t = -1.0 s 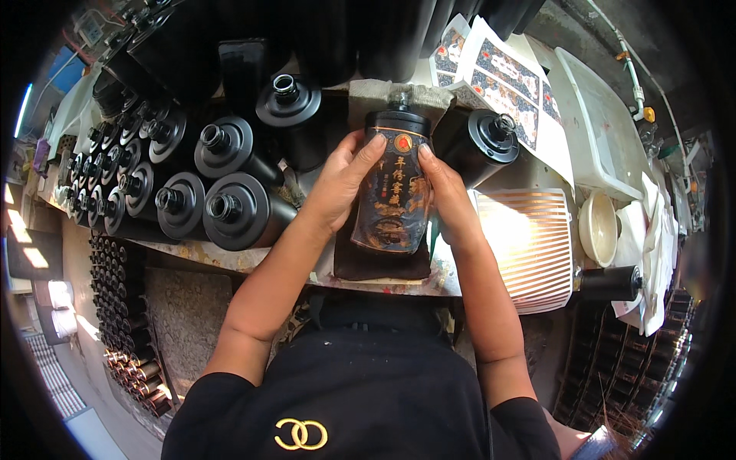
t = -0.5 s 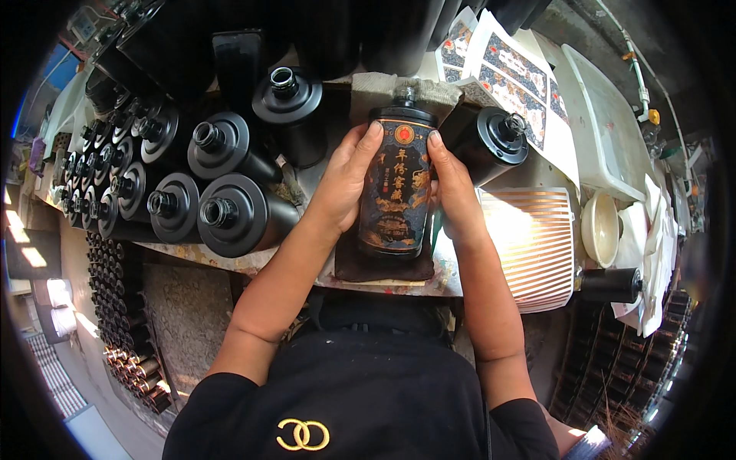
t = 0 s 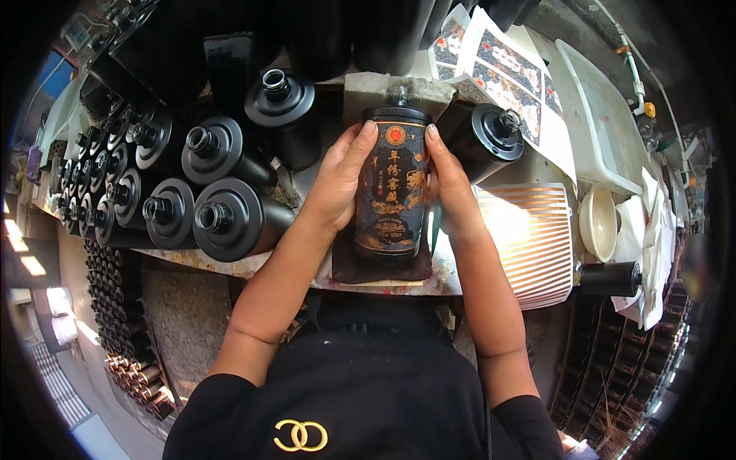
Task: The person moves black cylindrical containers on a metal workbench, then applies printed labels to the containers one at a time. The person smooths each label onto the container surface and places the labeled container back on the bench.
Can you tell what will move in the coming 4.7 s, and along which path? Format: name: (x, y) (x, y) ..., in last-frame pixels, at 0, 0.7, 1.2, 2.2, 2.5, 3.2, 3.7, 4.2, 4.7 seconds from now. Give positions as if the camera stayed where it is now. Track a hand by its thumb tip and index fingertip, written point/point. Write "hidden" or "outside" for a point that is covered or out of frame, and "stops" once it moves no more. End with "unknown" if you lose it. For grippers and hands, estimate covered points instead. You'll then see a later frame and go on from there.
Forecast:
green plastic squeegee: hidden (437, 227) (451, 272) (448, 275) (447, 276) (451, 256) (455, 260) (454, 268) (454, 266)
left hand: (369, 123)/(388, 128) (362, 121)/(388, 131) (374, 212)/(366, 173) (366, 202)/(346, 156) (376, 193)/(373, 163) (376, 170)/(381, 153) (373, 218)/(362, 171) (380, 229)/(361, 173) (376, 226)/(365, 172)
right hand: (431, 130)/(404, 151) (434, 135)/(405, 153) (413, 209)/(405, 206) (423, 197)/(409, 216) (414, 206)/(401, 207) (418, 184)/(407, 204) (412, 213)/(402, 198) stops

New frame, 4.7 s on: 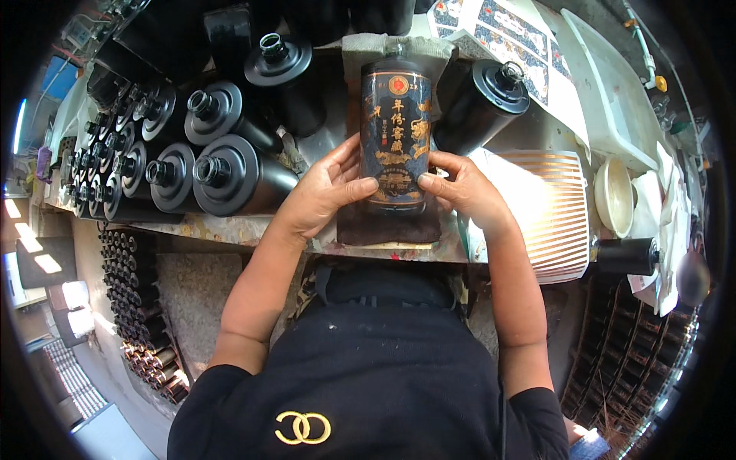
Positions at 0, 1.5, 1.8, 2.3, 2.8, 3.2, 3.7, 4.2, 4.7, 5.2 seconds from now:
green plastic squeegee: (463, 230) (456, 217) (457, 218) (467, 227) (468, 219) (463, 190) (392, 124) (392, 180) (400, 224) (417, 190)
left hand: (379, 184)/(370, 136) (387, 149)/(390, 126) (384, 145)/(390, 126) (380, 178)/(371, 138) (383, 203)/(362, 132) (387, 208)/(346, 128) (382, 210)/(354, 141) (377, 214)/(362, 143) (373, 215)/(358, 144) (377, 211)/(362, 136)
right hand: (416, 179)/(408, 161) (427, 133)/(408, 154) (426, 130)/(410, 156) (416, 186)/(410, 163) (476, 135)/(445, 146) (460, 201)/(464, 179) (426, 130)/(412, 124) (421, 195)/(402, 188) (428, 226)/(415, 211) (434, 198)/(425, 179)

